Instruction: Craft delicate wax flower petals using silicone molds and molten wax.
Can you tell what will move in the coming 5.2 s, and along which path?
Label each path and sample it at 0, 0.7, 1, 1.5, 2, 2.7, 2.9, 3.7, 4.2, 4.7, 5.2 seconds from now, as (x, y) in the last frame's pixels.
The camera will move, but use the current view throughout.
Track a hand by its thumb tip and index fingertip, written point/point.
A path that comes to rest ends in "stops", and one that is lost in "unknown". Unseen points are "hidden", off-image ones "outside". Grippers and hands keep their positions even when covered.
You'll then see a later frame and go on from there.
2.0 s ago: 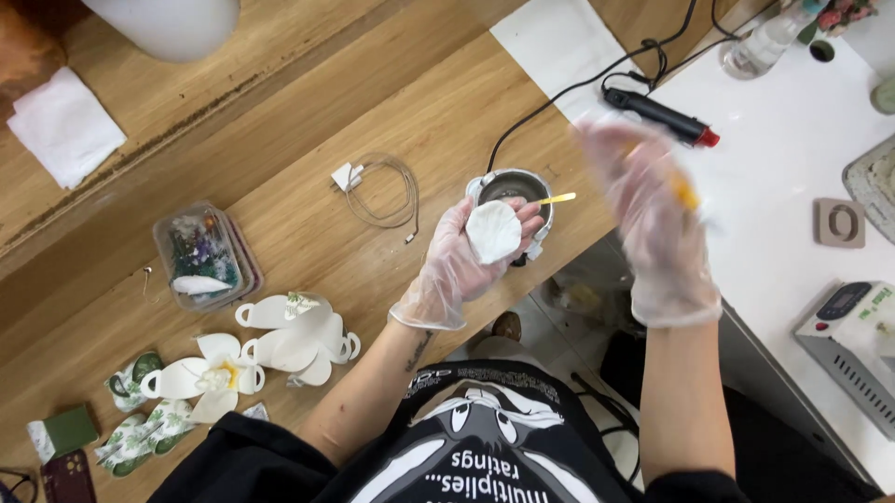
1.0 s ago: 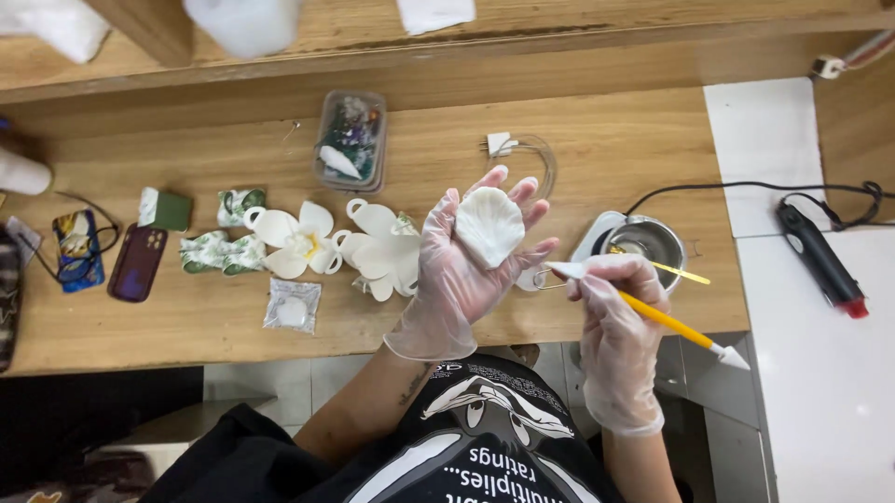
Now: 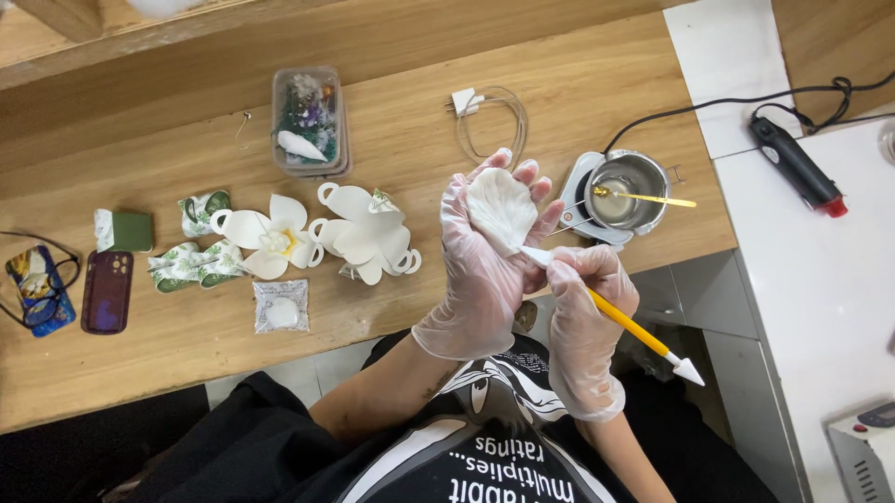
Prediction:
white silicone petal mold base: (501, 210) (550, 205) (563, 203) (587, 207) (596, 209) (599, 215) (579, 203) (552, 200) (544, 190) (555, 189) (569, 196)
yellow sculpting tool with white tips: (614, 314) (654, 315) (668, 313) (687, 318) (692, 319) (703, 311) (755, 323) (676, 210) (654, 233) (709, 251) (698, 262)
long gold spoon: (645, 197) (645, 197) (645, 197) (645, 197) (645, 197) (645, 197) (645, 197) (613, 211) (630, 208) (630, 217) (630, 224)
left hand: (457, 177)/(504, 159) (507, 168)/(560, 154) (523, 164)/(579, 153) (550, 165)/(605, 161) (563, 166)/(616, 166) (572, 170)/(630, 178) (553, 158)/(607, 162) (551, 171)/(560, 179) (525, 167)/(552, 172) (539, 172)/(554, 175) (558, 177)/(574, 181)
right hand: (559, 263)/(560, 267) (608, 259)/(614, 267) (624, 253)/(627, 259) (652, 255)/(651, 261) (665, 254)/(666, 263) (667, 248)/(674, 255) (741, 266)/(730, 272) (650, 204)/(655, 216) (652, 222)/(655, 217) (673, 239)/(664, 238) (675, 246)/(665, 245)

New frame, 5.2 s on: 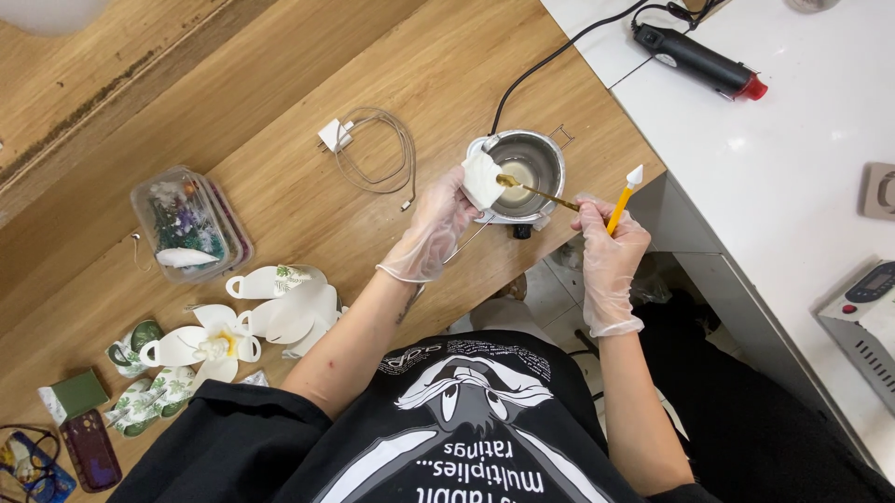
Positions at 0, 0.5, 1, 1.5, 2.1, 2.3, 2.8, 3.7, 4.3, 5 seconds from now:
white silicone petal mold base: (481, 180) (481, 179) (477, 179) (498, 160) (508, 160) (509, 162) (512, 172) (479, 200) (504, 200) (497, 200)
yellow sculpting tool with white tips: (618, 211) (612, 194) (632, 191) (634, 208) (641, 208) (646, 206) (644, 204) (609, 170) (626, 197) (602, 181)
long gold spoon: (541, 193) (561, 183) (552, 187) (549, 198) (556, 196) (558, 194) (555, 200) (540, 181) (541, 195) (551, 174)
left hand: (461, 167)/(482, 162) (458, 164)/(481, 165) (448, 159)/(481, 159) (466, 141)/(497, 139) (476, 138)/(504, 138) (478, 140)/(509, 138) (479, 143)/(511, 143) (447, 171)/(478, 177) (468, 163)/(505, 177) (463, 165)/(500, 176)
right hand: (589, 202)/(581, 204) (592, 187)/(585, 196) (594, 196)/(590, 197) (598, 208)/(591, 208) (605, 207)/(599, 205) (610, 205)/(604, 205) (610, 204)/(604, 202) (583, 183)/(579, 184) (590, 200)/(584, 198) (585, 179)/(580, 187)

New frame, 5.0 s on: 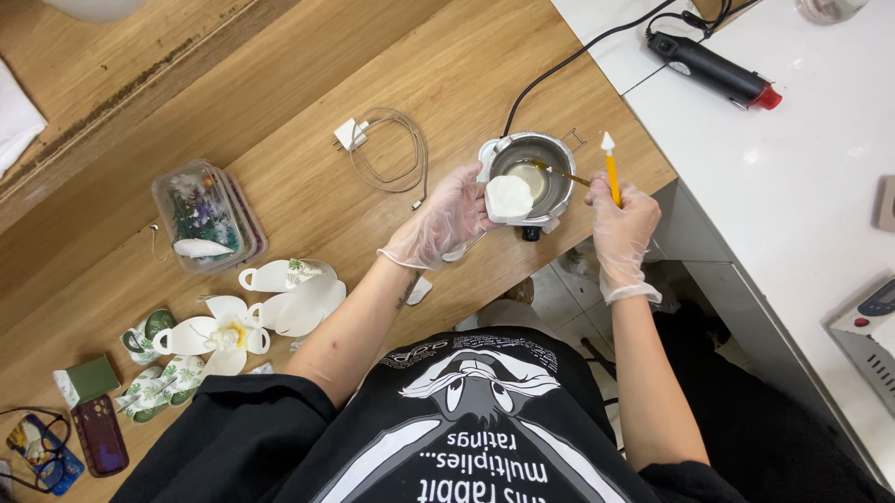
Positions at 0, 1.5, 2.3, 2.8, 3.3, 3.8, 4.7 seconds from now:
white silicone petal mold base: (508, 198) (509, 199) (491, 186) (489, 177) (476, 181) (474, 178) (514, 194)
white silicone petal mold lid: (418, 291) (418, 291) (418, 291) (418, 291) (422, 302) (426, 314) (521, 186)
yellow sculpting tool with white tips: (614, 182) (628, 194) (568, 199) (428, 315) (365, 302) stops
long gold spoon: (564, 173) (550, 185) (491, 213) stops
left hand: (476, 163)/(512, 175) (477, 160)/(514, 186) (468, 151)/(498, 162) (470, 146)/(495, 156) (443, 157)/(475, 162) (441, 154)/(480, 159) (506, 180)/(518, 174)
right hand: (597, 180)/(592, 188) (601, 195)/(595, 192) (580, 197)/(608, 173) (499, 301)/(489, 289) (398, 286)/(396, 270) (435, 298)/(436, 289) (540, 180)/(551, 171)

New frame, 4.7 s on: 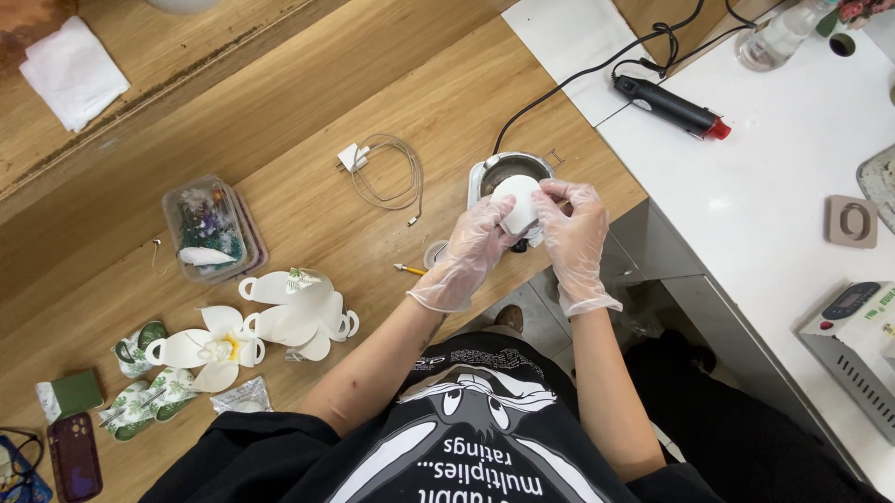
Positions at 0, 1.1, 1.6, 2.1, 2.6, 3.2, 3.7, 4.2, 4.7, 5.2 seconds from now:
white silicone petal mold base: (512, 210) (529, 226) (522, 218) (516, 207) (512, 204) (532, 232) (528, 226) (518, 207) (510, 202) (510, 213)
white silicone petal mold lid: (517, 203) (530, 220) (525, 211) (517, 200) (513, 198) (532, 216) (529, 215) (519, 200) (511, 198) (509, 207)
left hand: (504, 198)/(513, 193) (528, 218)/(534, 210) (520, 212)/(525, 205) (511, 202)/(519, 195) (504, 202)/(512, 196) (526, 225)/(529, 218) (525, 216)/(531, 207) (512, 203)/(518, 199) (503, 203)/(512, 197) (491, 188)/(509, 193)
right hand: (536, 196)/(545, 189) (543, 195)/(531, 194) (542, 193)/(526, 200) (523, 206)/(513, 196) (502, 228)/(505, 193) (528, 214)/(528, 199) (540, 195)/(528, 193) (523, 210)/(513, 199) (505, 221)/(509, 188) (493, 234)/(518, 170)

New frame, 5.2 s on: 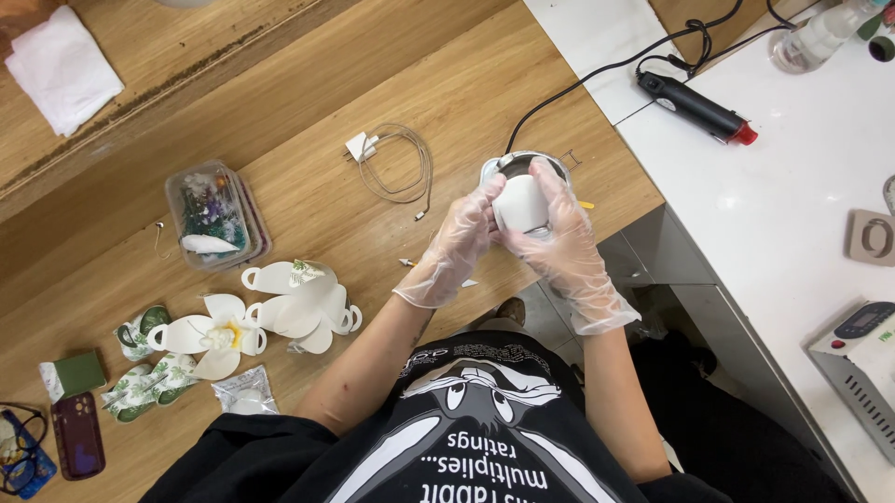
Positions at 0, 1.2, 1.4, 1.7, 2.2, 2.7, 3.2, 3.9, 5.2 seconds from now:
white silicone petal mold base: (520, 210) (519, 207) (519, 206) (521, 206) (525, 205) (534, 228) (516, 214) (421, 233) (298, 280)
white silicone petal mold lid: (520, 204) (520, 203) (520, 200) (522, 200) (526, 199) (538, 208) (517, 208) (486, 192) (395, 293)
left hand: (502, 183)/(521, 189) (512, 200)/(524, 194) (512, 200)/(523, 194) (514, 205)/(519, 198) (517, 207)/(522, 200) (533, 221)/(537, 202) (511, 217)/(519, 205) (360, 228)/(400, 224) (246, 287)/(269, 280)
right hand: (502, 232)/(532, 166) (501, 248)/(528, 160) (496, 245)/(530, 161) (498, 246)/(538, 158) (504, 237)/(558, 152) (543, 214)/(546, 187) (511, 228)/(532, 165) (526, 176)/(469, 174) (432, 289)/(434, 270)

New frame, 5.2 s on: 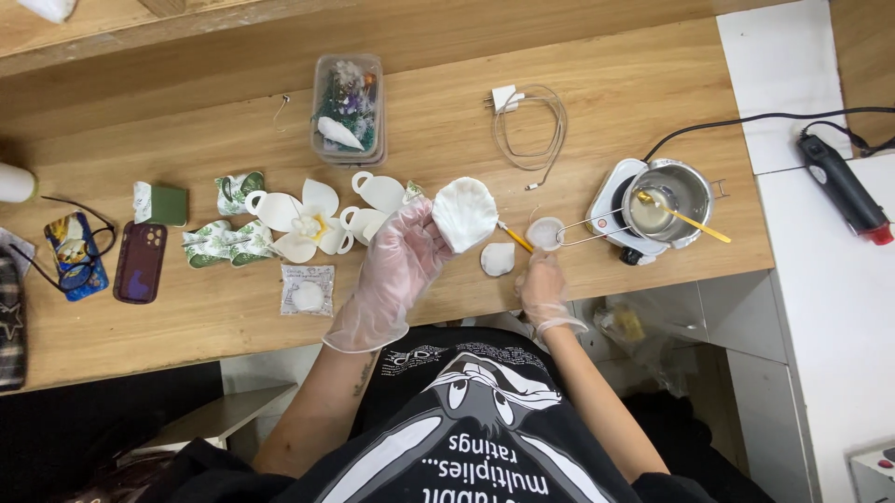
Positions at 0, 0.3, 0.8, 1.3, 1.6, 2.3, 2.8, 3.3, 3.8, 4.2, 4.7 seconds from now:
white silicone petal mold base: (464, 214) (504, 219) (566, 212) (656, 237) (671, 231) (680, 214) (686, 218) (680, 211) (684, 209) (685, 210) (701, 213)
yellow sculpting tool with white tips: (519, 240) (524, 260) (624, 284) (835, 251) (815, 218) (838, 231) (838, 229) (844, 237) outside outside outside
left hand: (417, 201)/(437, 203) (452, 205)/(480, 206) (525, 195)/(561, 192) (634, 184)/(681, 218) (678, 178)/(709, 210) (685, 165)/(708, 203) (699, 170)/(722, 209) (688, 166)/(711, 203) (683, 162)/(715, 203) (683, 163)/(710, 199) (695, 163)/(722, 198)
right hand: (524, 273)/(532, 256) (530, 272)/(537, 273) (603, 318)/(597, 313) (765, 238)/(767, 219) (757, 214)/(742, 203) (771, 226)/(761, 214) (775, 224)/(761, 214) (773, 233)/(767, 224) (805, 238)/(798, 228) (817, 246)/(809, 241) (804, 252)/(792, 250)

